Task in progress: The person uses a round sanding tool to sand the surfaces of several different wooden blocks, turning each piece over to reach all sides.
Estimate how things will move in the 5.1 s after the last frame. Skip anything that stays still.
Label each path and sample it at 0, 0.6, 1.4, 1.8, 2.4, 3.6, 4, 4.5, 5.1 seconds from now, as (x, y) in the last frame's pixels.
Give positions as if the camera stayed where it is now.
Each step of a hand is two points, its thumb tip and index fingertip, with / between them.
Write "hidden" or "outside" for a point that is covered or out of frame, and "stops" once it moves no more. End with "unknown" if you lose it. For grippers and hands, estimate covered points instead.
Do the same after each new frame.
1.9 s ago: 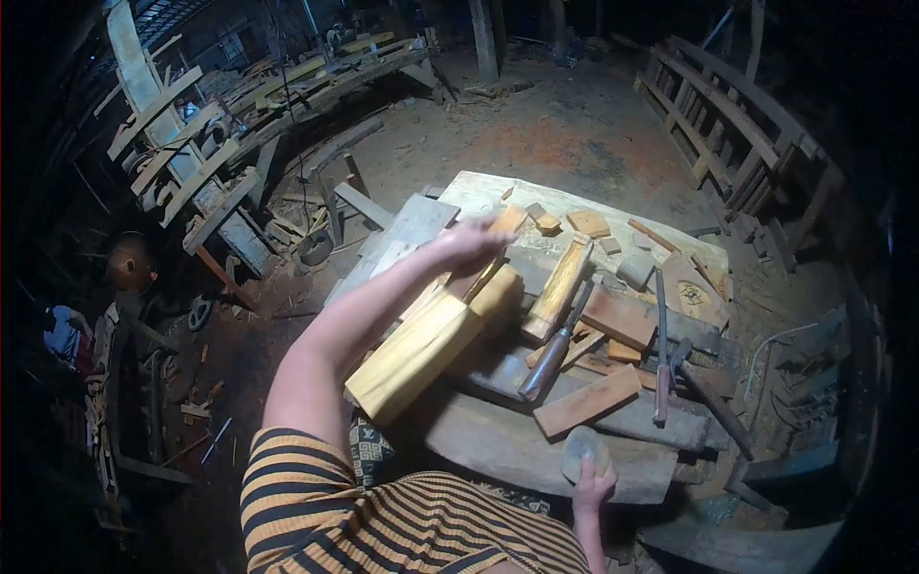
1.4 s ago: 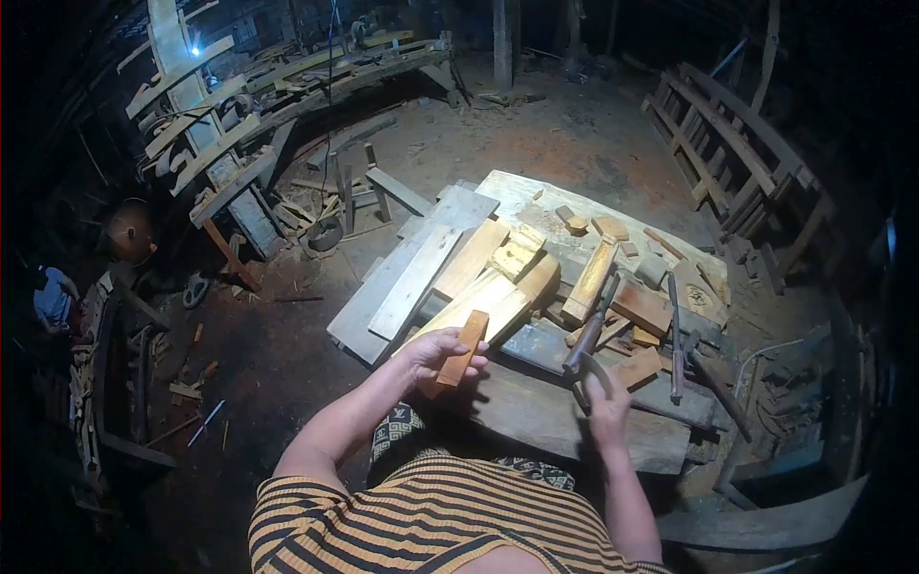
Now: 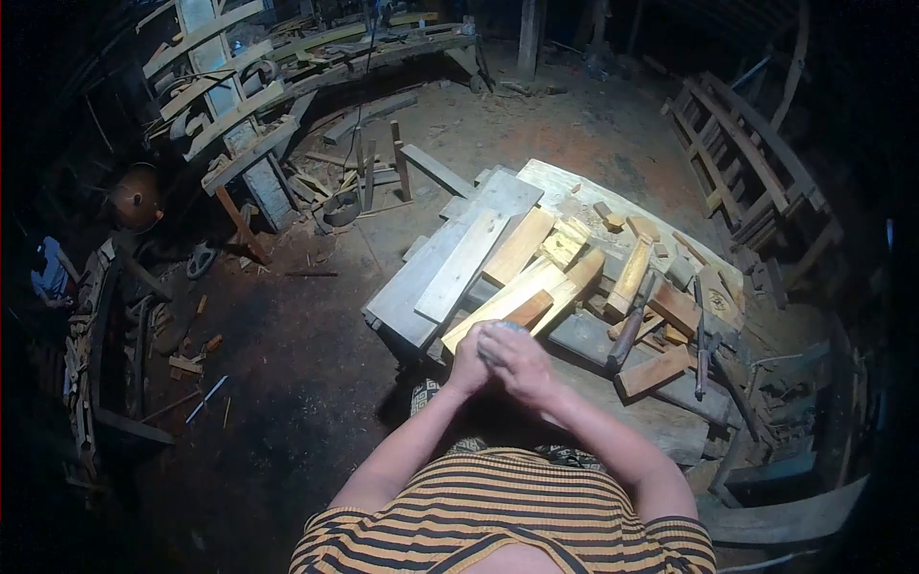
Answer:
round gray sanding disc: (503, 337) (544, 302) (500, 337) (509, 339) (518, 331) (539, 304) (566, 292) (537, 301) (499, 347)
right hand: (493, 359)/(483, 337) (528, 313)/(527, 295) (492, 361)/(485, 339) (493, 356)/(490, 338) (507, 355)/(502, 336) (520, 319)/(518, 301) (551, 295)/(547, 283) (517, 317)/(516, 298) (495, 372)/(486, 346)

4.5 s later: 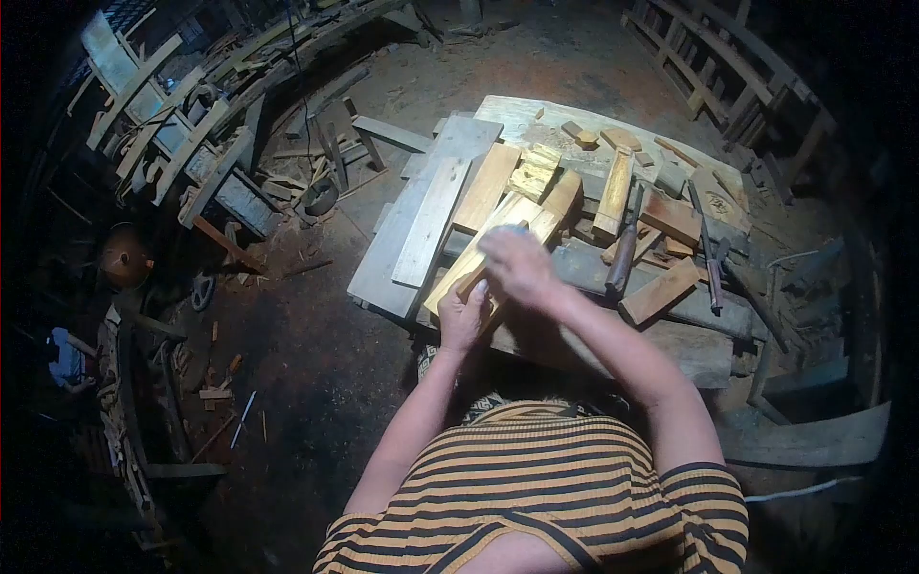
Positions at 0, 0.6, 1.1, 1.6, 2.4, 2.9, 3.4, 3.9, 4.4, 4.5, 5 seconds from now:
round gray sanding disc: (507, 243) (473, 302) (532, 239) (523, 241) (483, 288) (480, 289) (491, 263) (538, 242) (491, 273) (526, 234) (534, 228)
left hand: (485, 286)/(482, 275) (489, 303)/(484, 292) (460, 273)/(473, 268) (444, 269)/(474, 270) (459, 269)/(470, 265) (450, 278)/(461, 275) (451, 277)/(462, 274) (482, 297)/(477, 271) (493, 304)/(478, 275) stops
right hand: (489, 264)/(483, 244) (476, 329)/(458, 304) (510, 251)/(508, 239) (505, 250)/(504, 241) (478, 308)/(465, 293) (476, 308)/(462, 290) (484, 291)/(471, 270) (516, 256)/(516, 241) (478, 296)/(471, 280) (507, 245)/(505, 231) (516, 240)/(513, 225)

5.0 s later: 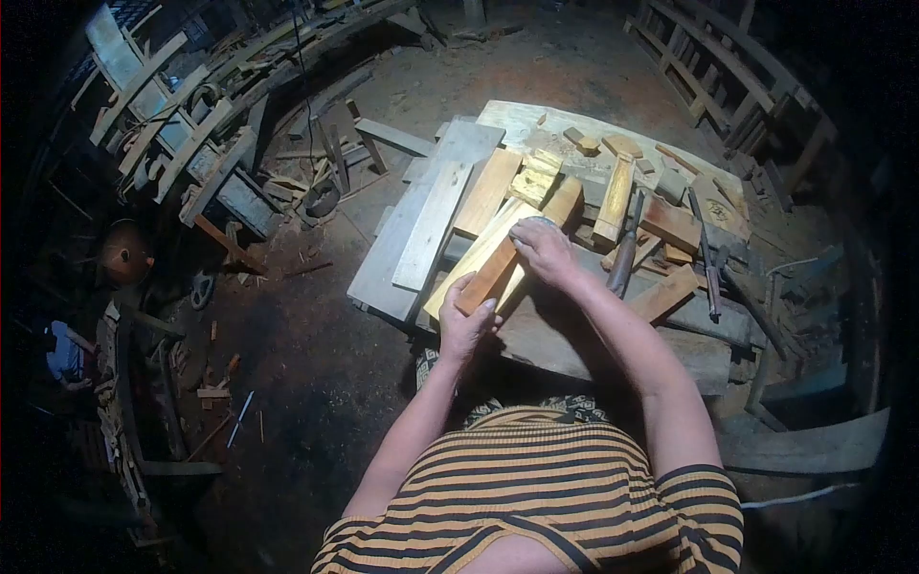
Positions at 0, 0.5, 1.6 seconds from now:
round gray sanding disc: (534, 234) (517, 245) (522, 243)
left hand: (494, 304)/(475, 276) (472, 285)/(474, 285) (493, 298)/(481, 273)
right hand: (516, 246)/(514, 231) (500, 257)/(496, 234) (510, 260)/(504, 241)

